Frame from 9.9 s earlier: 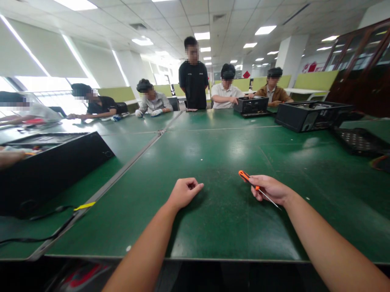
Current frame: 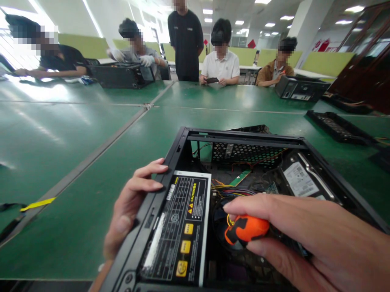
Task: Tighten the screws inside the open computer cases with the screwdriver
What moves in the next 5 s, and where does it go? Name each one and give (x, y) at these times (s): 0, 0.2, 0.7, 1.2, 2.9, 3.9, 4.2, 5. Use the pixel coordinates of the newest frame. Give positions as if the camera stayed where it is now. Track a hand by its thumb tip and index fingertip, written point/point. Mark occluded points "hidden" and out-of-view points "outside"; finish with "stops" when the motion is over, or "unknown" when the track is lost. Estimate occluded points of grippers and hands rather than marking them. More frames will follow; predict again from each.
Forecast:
orange and black screwdriver: (245, 230) (242, 237) (235, 233) (237, 172) outside (219, 177) (189, 160) (269, 186)
open black computer case: (235, 207) (235, 207) (239, 210) (237, 214) hidden (121, 184) (78, 167) outside
left hand: (127, 222)/(156, 192) (126, 220)/(157, 191) (128, 223)/(158, 191) (129, 221)/(157, 194) (275, 235)/(256, 227) (195, 167)/(188, 180) (171, 162)/(153, 162) (219, 172)/(223, 156)
right hand: (258, 238)/(231, 224) (242, 252)/(230, 239) (231, 257)/(225, 243) (236, 181)/(225, 169) outside/(362, 229) (198, 161)/(199, 158) (167, 146)/(170, 146) (266, 172)/(255, 161)

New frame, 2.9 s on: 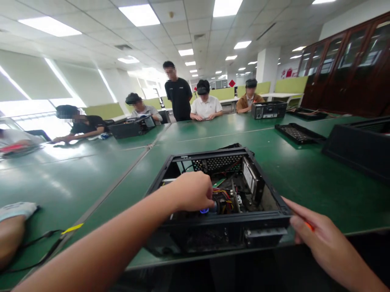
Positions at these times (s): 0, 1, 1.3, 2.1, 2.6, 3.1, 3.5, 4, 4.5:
orange and black screwdriver: (308, 225) (193, 184) (176, 178) (234, 186) (214, 192) (204, 186) stops
open black computer case: (214, 199) (135, 187) (114, 186) (45, 191) stops
left hand: (215, 205)/(208, 205) (172, 176)/(172, 187) (162, 179)/(152, 181) (199, 183)/(200, 171) (215, 197)/(220, 191) (198, 182)/(201, 181) (199, 182)/(201, 181) (200, 183)/(203, 182) (200, 183)/(204, 183)
right hand: (289, 212)/(277, 197) (178, 175)/(180, 174) (160, 170)/(163, 171) (230, 177)/(224, 171) (213, 181)/(213, 184) (210, 193)/(210, 195) stops

